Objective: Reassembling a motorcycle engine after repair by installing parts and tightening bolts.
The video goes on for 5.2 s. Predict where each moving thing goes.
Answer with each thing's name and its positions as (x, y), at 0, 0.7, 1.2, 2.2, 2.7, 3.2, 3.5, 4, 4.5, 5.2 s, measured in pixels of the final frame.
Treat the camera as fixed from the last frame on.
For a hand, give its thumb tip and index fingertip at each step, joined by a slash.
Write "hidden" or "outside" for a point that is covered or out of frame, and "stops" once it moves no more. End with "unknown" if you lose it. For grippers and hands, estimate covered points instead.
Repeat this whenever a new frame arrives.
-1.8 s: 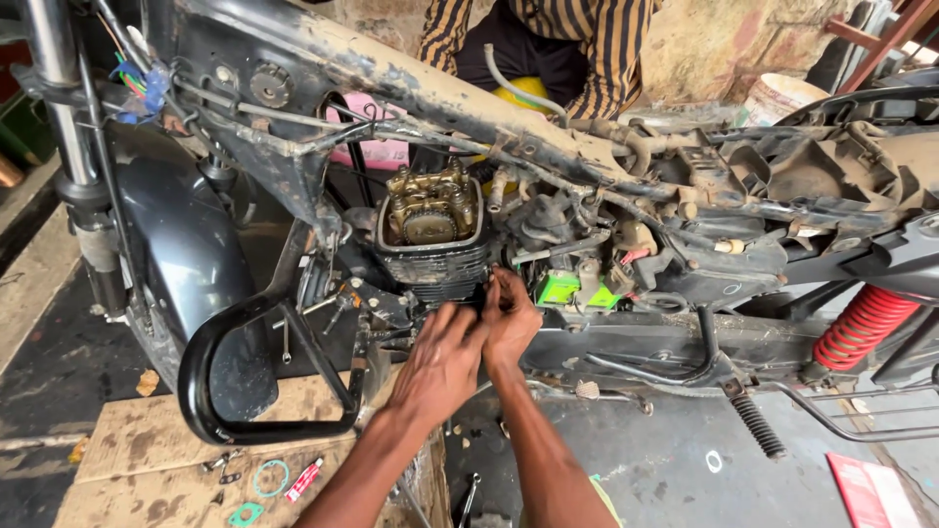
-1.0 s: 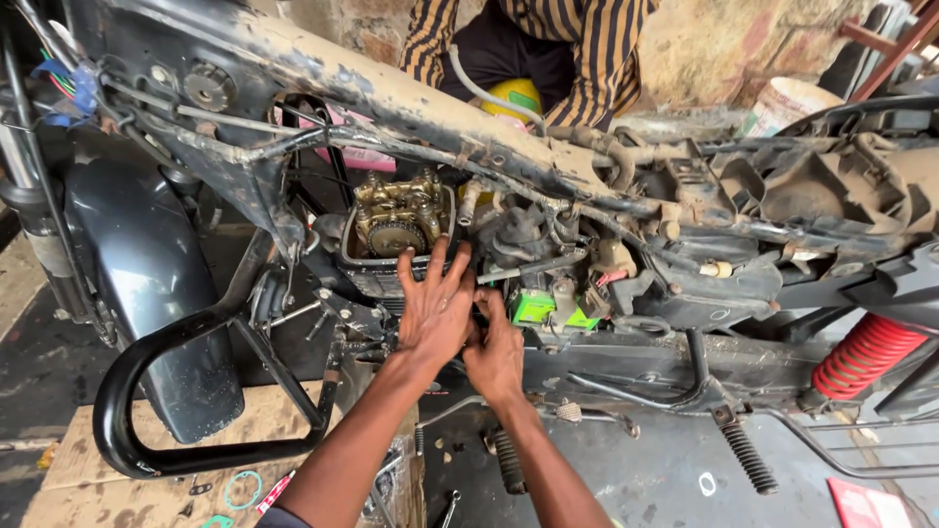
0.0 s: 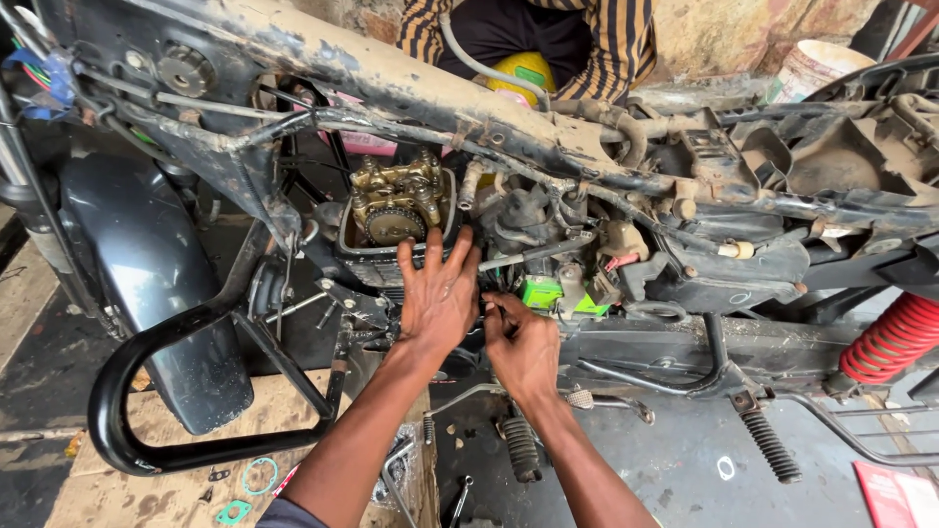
left hand: (464, 292)/(466, 254) (466, 285)/(468, 247) (466, 286)/(472, 248) (468, 283)/(466, 253) (472, 275)/(472, 250) (467, 275)/(471, 246) (471, 278)/(468, 262) (469, 275)/(468, 267) (389, 408)/(402, 348) outside
right hand: (493, 310)/(489, 293) (493, 308)/(488, 291) (495, 307)/(487, 292) (486, 306)/(481, 296) (486, 314)/(492, 275) (485, 311)/(486, 277) (485, 312)/(485, 277) (485, 312)/(486, 280) (479, 320)/(475, 308) outside

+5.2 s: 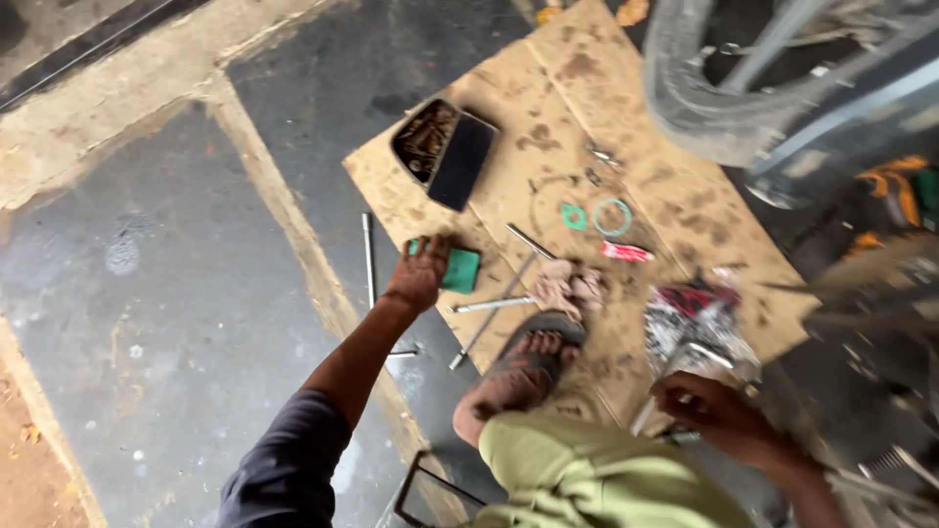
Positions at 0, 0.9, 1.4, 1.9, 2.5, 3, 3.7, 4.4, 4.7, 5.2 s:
green hex key case: (446, 267) (458, 269) (442, 244) (437, 248) (435, 247) (436, 250) (442, 228) stops
dirty pinkish-brown rag: (566, 287) (566, 287) (566, 287) (566, 287) (566, 287) (566, 287) (566, 287) (566, 287) (566, 287) (542, 282)
L-shaped hex key: hidden hidden hidden hidden hidden (437, 235) (486, 223) (567, 286) (555, 269) (553, 277)
left hand: (431, 275)/(445, 239) (443, 262)/(462, 239) (425, 280)/(445, 256) (440, 261)/(438, 248) (436, 252)/(418, 228) (416, 234)/(408, 216) (454, 236)/(447, 210) (526, 304)/(550, 298) (529, 301)/(543, 275) (533, 287)/(548, 280)
right hand: (667, 409)/(655, 396) (471, 284)/(478, 239) (463, 243)/(461, 223) (456, 229)/(455, 214) (453, 232)/(458, 217) (457, 236)/(457, 233) (507, 215)/(505, 219) (609, 281)/(607, 273) (578, 270)/(595, 237) (587, 275)/(578, 251)

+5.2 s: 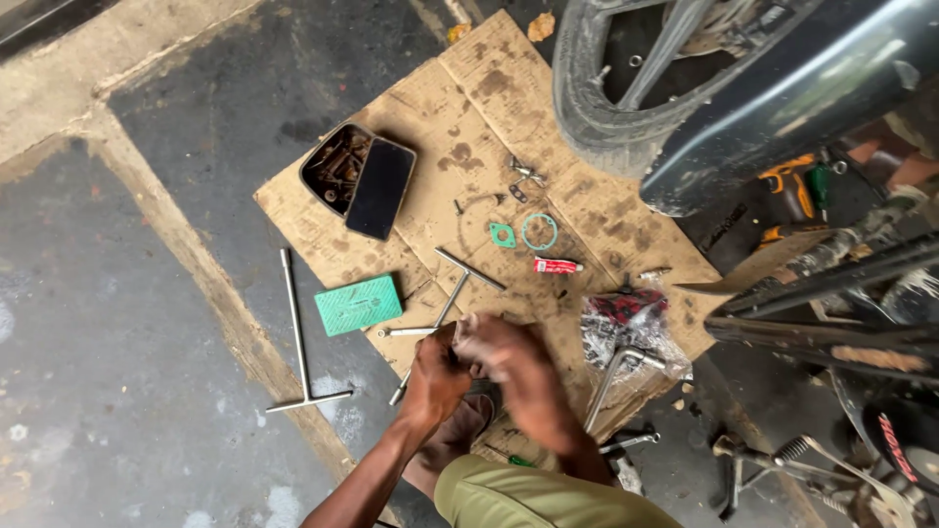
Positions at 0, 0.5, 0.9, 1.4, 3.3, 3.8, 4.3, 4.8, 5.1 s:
dirty pinkish-brown rag: (472, 337) (489, 363) (557, 357) (529, 337) hidden hidden hidden hidden hidden
L-shaped hex key: (476, 351) (474, 363) (498, 363) hidden hidden hidden hidden outside hidden
left hand: (458, 359)/(473, 350) (478, 381)/(488, 372) (483, 383)/(495, 378) (508, 376)/(516, 350) unknown
right hand: (511, 350)/(500, 322) (521, 379)/(508, 364) (575, 358)/(566, 361) (539, 349)/(542, 323) unknown

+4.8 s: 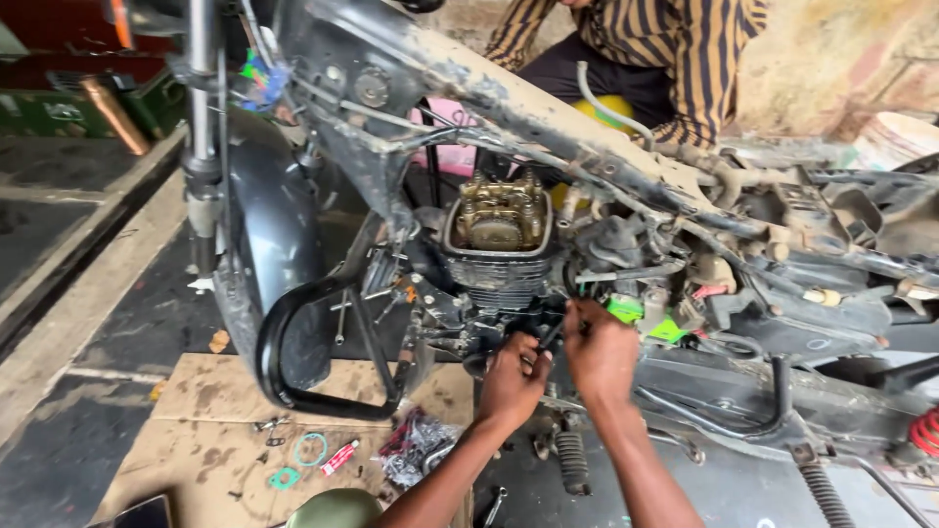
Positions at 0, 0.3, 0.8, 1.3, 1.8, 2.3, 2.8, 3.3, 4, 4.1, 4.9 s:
left hand: (549, 358)/(537, 346) (538, 361)/(545, 354) (526, 364)/(539, 332) (520, 363)/(540, 331) (530, 368)/(547, 339) (534, 358)/(541, 339) (533, 359)/(542, 330) (537, 361)/(543, 332) (550, 359)/(550, 349) (551, 360)/(549, 347) (545, 368)/(550, 348)
right hand: (570, 305)/(573, 307) (559, 309)/(564, 304) (553, 320)/(561, 318) (554, 328)/(562, 303) (565, 318)/(568, 299) (556, 326)/(565, 309) (553, 320)/(566, 305) (555, 323)/(567, 301) (558, 319)/(564, 297) (558, 319)/(563, 298) (550, 326)/(565, 300)

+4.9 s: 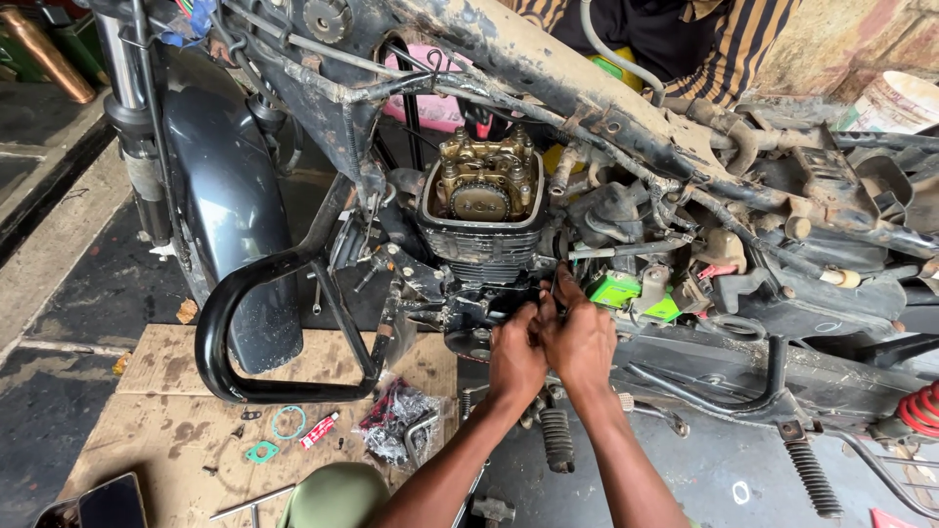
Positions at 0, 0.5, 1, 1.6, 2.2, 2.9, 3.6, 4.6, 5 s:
left hand: (540, 337)/(546, 317) (553, 330)/(548, 314) (538, 336)/(538, 297) (527, 336)/(540, 295) (520, 324)/(537, 293) (527, 354)/(541, 320) (534, 318)/(547, 285) (538, 318)/(550, 287) (541, 301)/(550, 282)
right hand: (549, 295)/(564, 267) (556, 292)/(560, 266) (561, 283)/(565, 263) (562, 279)/(565, 261) (558, 294)/(562, 270) (555, 321)/(555, 272) (559, 290)/(566, 261) (565, 311)/(572, 268) (565, 300)/(573, 276)

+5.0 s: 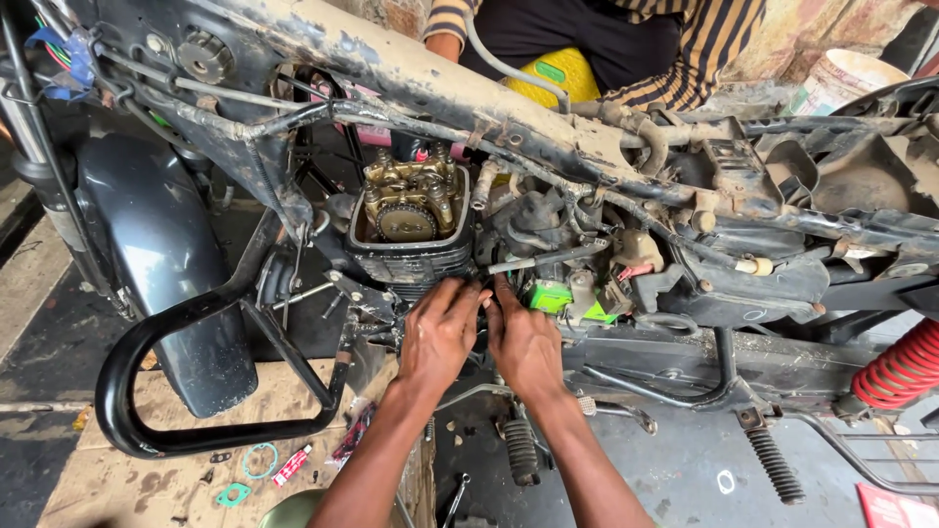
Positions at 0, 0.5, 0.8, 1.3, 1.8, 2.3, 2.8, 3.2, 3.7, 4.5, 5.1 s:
left hand: (471, 303)/(478, 283) (473, 301)/(474, 286) (466, 304)/(467, 286) (474, 301)/(476, 285) (480, 298)/(476, 283) (465, 307)/(466, 303) (468, 319)/(466, 304) (464, 310)/(469, 300) (465, 299)/(471, 296) (475, 361)/(474, 329) (476, 287)/(488, 284)
right hand: (492, 301)/(501, 275) (494, 299)/(497, 280) (482, 311)/(496, 277) (492, 309)/(509, 276) (492, 306)/(502, 274) (480, 318)/(496, 285) (484, 324)/(498, 286) (494, 321)/(509, 280) (482, 299)/(499, 267) (492, 303)/(493, 303) (496, 336)/(493, 330)

